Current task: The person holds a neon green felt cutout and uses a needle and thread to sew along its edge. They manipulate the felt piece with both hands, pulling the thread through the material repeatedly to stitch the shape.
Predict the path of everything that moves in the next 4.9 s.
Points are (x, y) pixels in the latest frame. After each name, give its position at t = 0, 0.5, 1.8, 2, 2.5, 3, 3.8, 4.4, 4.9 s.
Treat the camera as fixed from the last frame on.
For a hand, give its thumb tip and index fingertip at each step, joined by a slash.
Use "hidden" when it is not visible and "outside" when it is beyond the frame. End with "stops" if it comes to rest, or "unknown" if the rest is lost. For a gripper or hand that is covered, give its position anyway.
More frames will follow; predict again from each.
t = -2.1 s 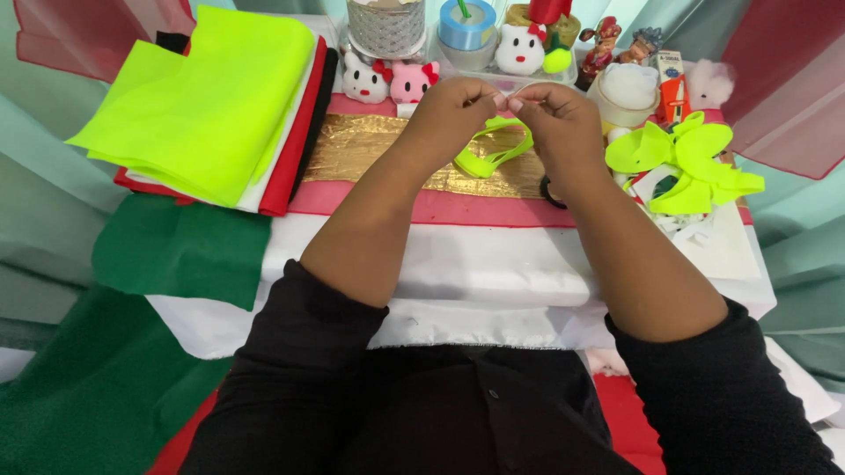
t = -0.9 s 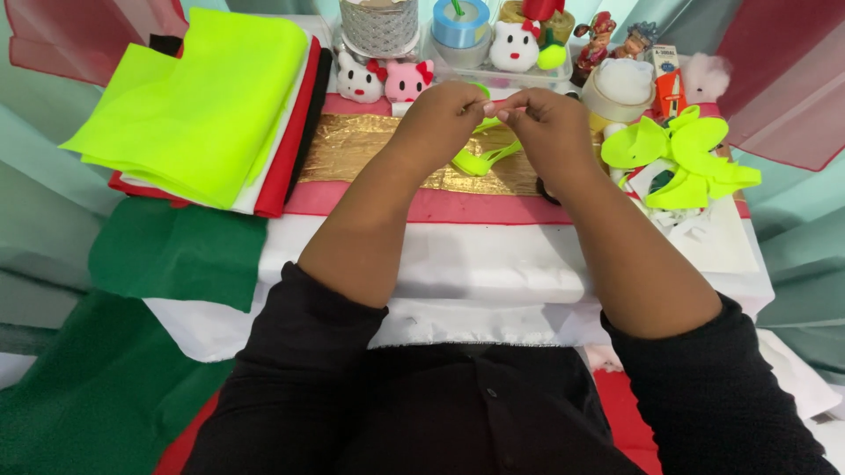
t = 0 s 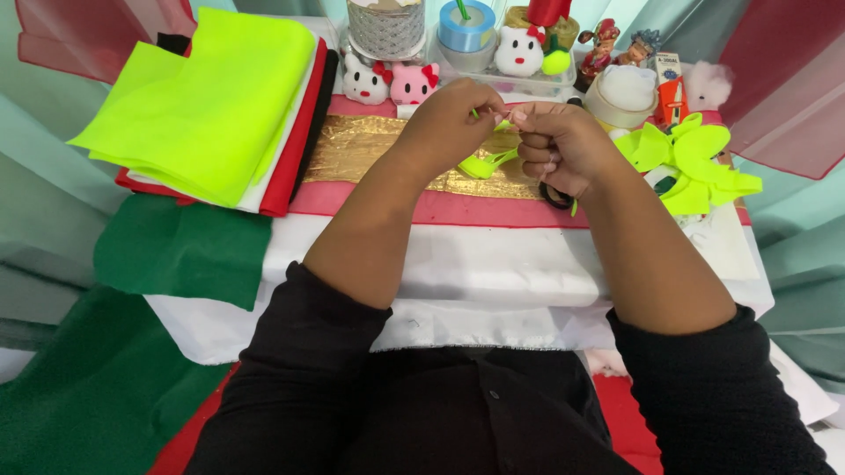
white thread with needle: (508, 115) (511, 119) (496, 109) (495, 109) (497, 109) (509, 113) (514, 103) stops
left hand: (488, 114)/(503, 119) (513, 126)/(501, 116) (481, 85)/(482, 81) (473, 88)/(470, 88) (482, 99)/(486, 95) (502, 128)/(506, 122) (492, 103)/(498, 116) (486, 95)/(481, 119) (487, 96)/(478, 121)
right hand: (515, 116)/(504, 117) (512, 125)/(532, 128) (506, 116)/(509, 119) (505, 116)/(503, 111) (509, 114)/(506, 113) (522, 109)/(519, 105) (535, 98)/(528, 88) (551, 98)/(549, 84) (555, 99)/(553, 86)

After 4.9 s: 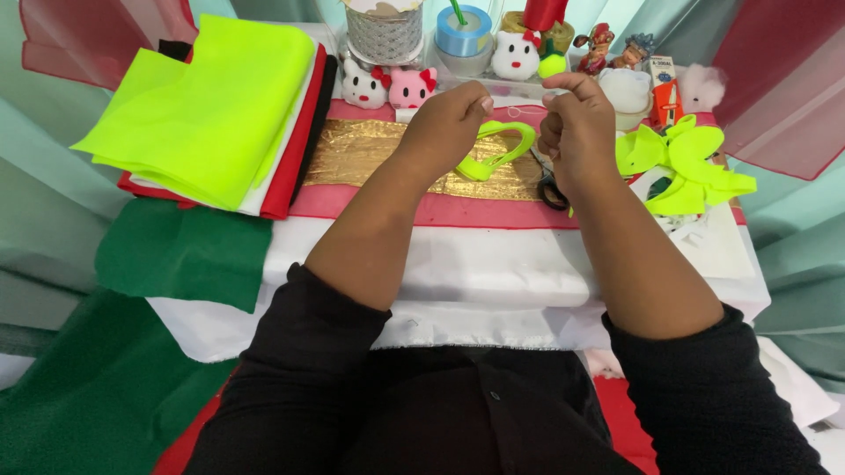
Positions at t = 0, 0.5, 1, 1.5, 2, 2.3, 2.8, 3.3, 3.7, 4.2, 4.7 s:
left hand: (485, 100)/(477, 124) (495, 115)/(516, 110) (521, 129)/(520, 138) (506, 115)/(515, 123) (503, 118)/(511, 123) (504, 119)/(512, 130) (487, 100)/(506, 118) (486, 99)/(506, 113) (485, 100)/(505, 112) (503, 94)/(512, 118) (503, 120)/(493, 122)
right hand: (552, 102)/(550, 89) (525, 108)/(522, 93) (530, 101)/(519, 70) (536, 94)/(529, 71) (544, 89)/(544, 69) (545, 87)/(546, 68) (546, 88)/(547, 67) (552, 87)/(555, 65) stops

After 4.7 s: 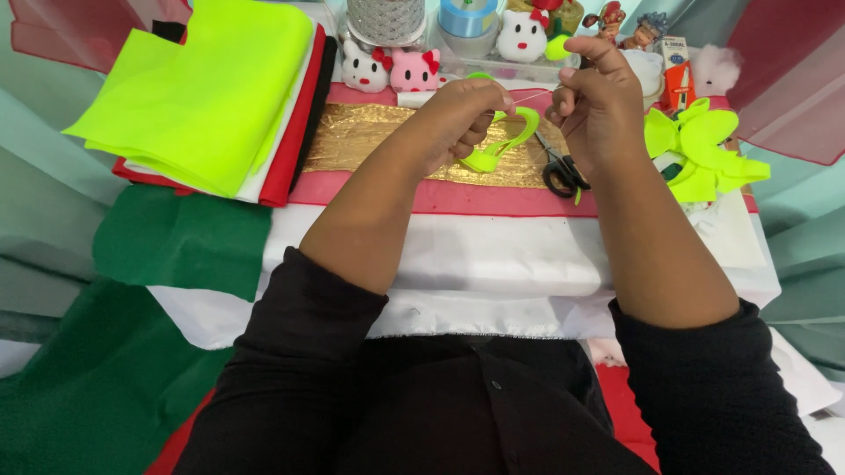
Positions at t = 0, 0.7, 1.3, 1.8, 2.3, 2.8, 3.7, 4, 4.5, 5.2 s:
white thread with needle: (532, 96) (530, 96) (531, 99) (531, 96) (530, 96) (530, 95) (541, 94) (545, 91) (545, 93) (499, 98)
left hand: (510, 104)/(499, 107) (499, 106)/(485, 105) (494, 97)/(500, 109) (503, 100)/(501, 110) (497, 107)/(491, 106) (493, 107)/(492, 107) (502, 114)/(498, 116) (500, 112)/(524, 113) (496, 113)/(518, 117) (499, 81)/(516, 106)
right hand: (561, 74)/(567, 48) (565, 72)/(573, 46) (568, 72)/(575, 46) (565, 71)/(572, 47) (567, 72)/(572, 46) (569, 72)/(576, 47) (588, 57)/(604, 37) (597, 54)/(613, 38) (598, 56)/(614, 43) (515, 105)/(504, 70)

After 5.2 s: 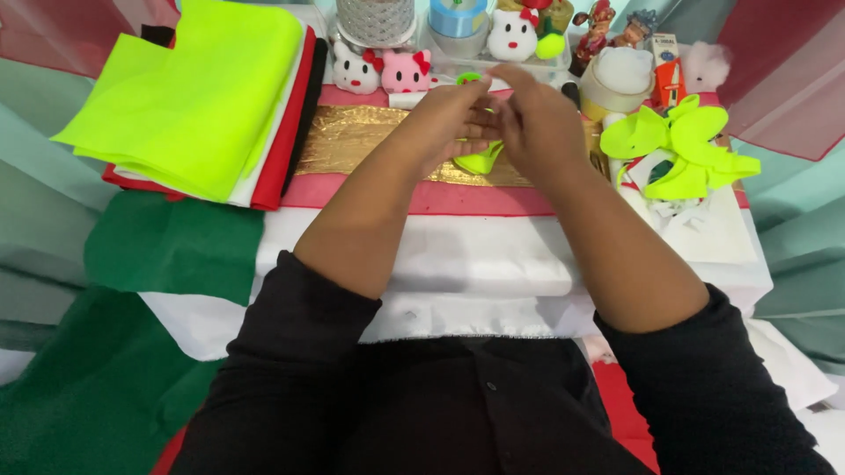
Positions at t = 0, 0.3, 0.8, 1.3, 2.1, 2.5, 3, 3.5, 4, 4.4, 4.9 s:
white thread with needle: (491, 100) (484, 100) (474, 89) (483, 93) (494, 107) (497, 103) (492, 105) (498, 104) (515, 96) stops
left hand: (491, 84)/(508, 108) (480, 81)/(488, 82) (464, 59)/(468, 41) (457, 55)/(460, 35) (499, 89)/(513, 71) (496, 84)/(506, 63) (483, 68)/(486, 48) (490, 85)/(496, 61) (498, 115)/(512, 97) (504, 112)/(519, 105) (509, 117)/(519, 118)
right hand: (507, 107)/(495, 73) (493, 117)/(483, 72) (502, 104)/(494, 105) (503, 117)/(500, 121) (481, 130)/(481, 111) (494, 117)/(494, 120) (492, 126)/(490, 129) (509, 118)/(502, 123) (532, 79)/(529, 88) (533, 76)/(530, 76) (525, 81)/(523, 77)

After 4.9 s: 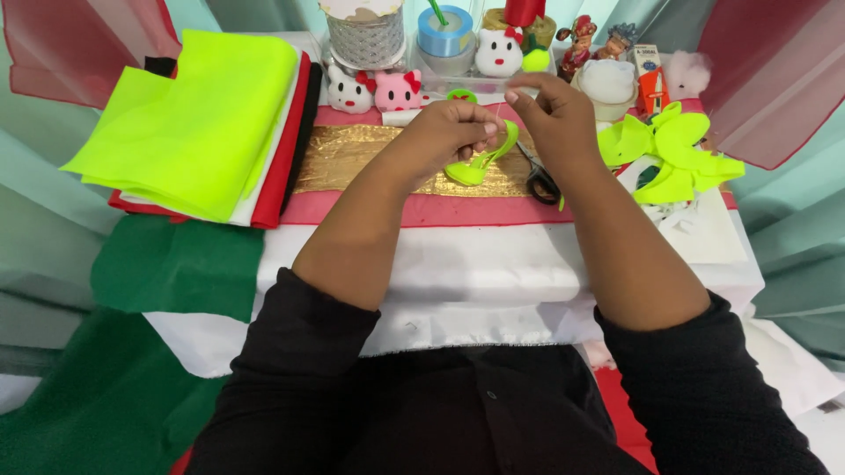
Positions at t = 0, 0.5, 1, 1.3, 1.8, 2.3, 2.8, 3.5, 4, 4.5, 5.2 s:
white thread with needle: (502, 108) (495, 107) (494, 105) (498, 106) (496, 107) (485, 113) (480, 113) (491, 106) (483, 109) (479, 105) (483, 114)
left hand: (495, 129)/(505, 129) (488, 110)/(497, 105) (487, 113)/(499, 107) (492, 112)/(505, 109) (489, 110)/(501, 109) (480, 106)/(488, 101) (475, 108)/(484, 96) (483, 101)/(483, 82) (479, 103)/(482, 80) (479, 102)/(482, 85) (477, 110)/(486, 86)
right hand: (509, 94)/(506, 90) (498, 110)/(498, 103) (498, 106)/(497, 108) (500, 103)/(501, 111) (502, 103)/(501, 111) (491, 114)/(493, 118) (487, 120)/(486, 121) (500, 109)/(493, 109) (487, 113)/(487, 117) (487, 119)/(484, 122) (491, 118)/(489, 114)

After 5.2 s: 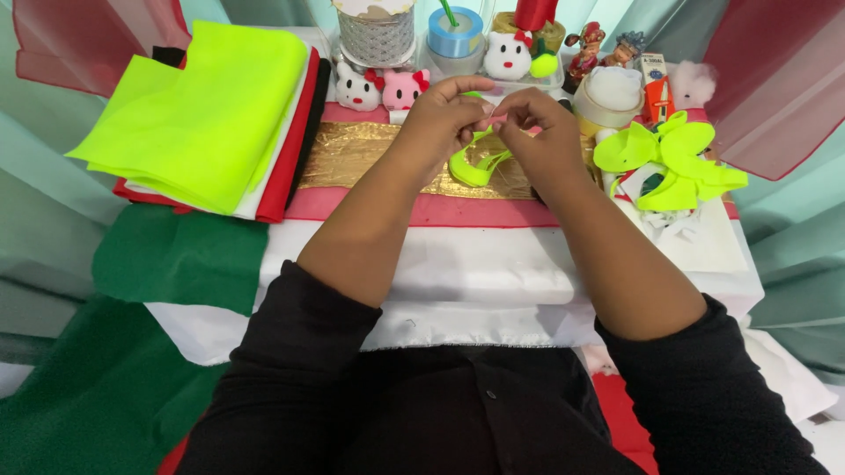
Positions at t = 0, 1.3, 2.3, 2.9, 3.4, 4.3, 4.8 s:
left hand: (485, 112)/(495, 89) (482, 97)/(474, 73) (477, 90)/(472, 65) (476, 90)/(471, 65) (476, 91)/(471, 69) (497, 118)/(502, 91) (501, 116)/(501, 86)
right hand: (499, 121)/(497, 116) (498, 134)/(493, 135) (494, 153)/(488, 156) (494, 157)/(488, 160) (493, 155)/(487, 162) (512, 120)/(514, 119) (496, 115)/(504, 116)

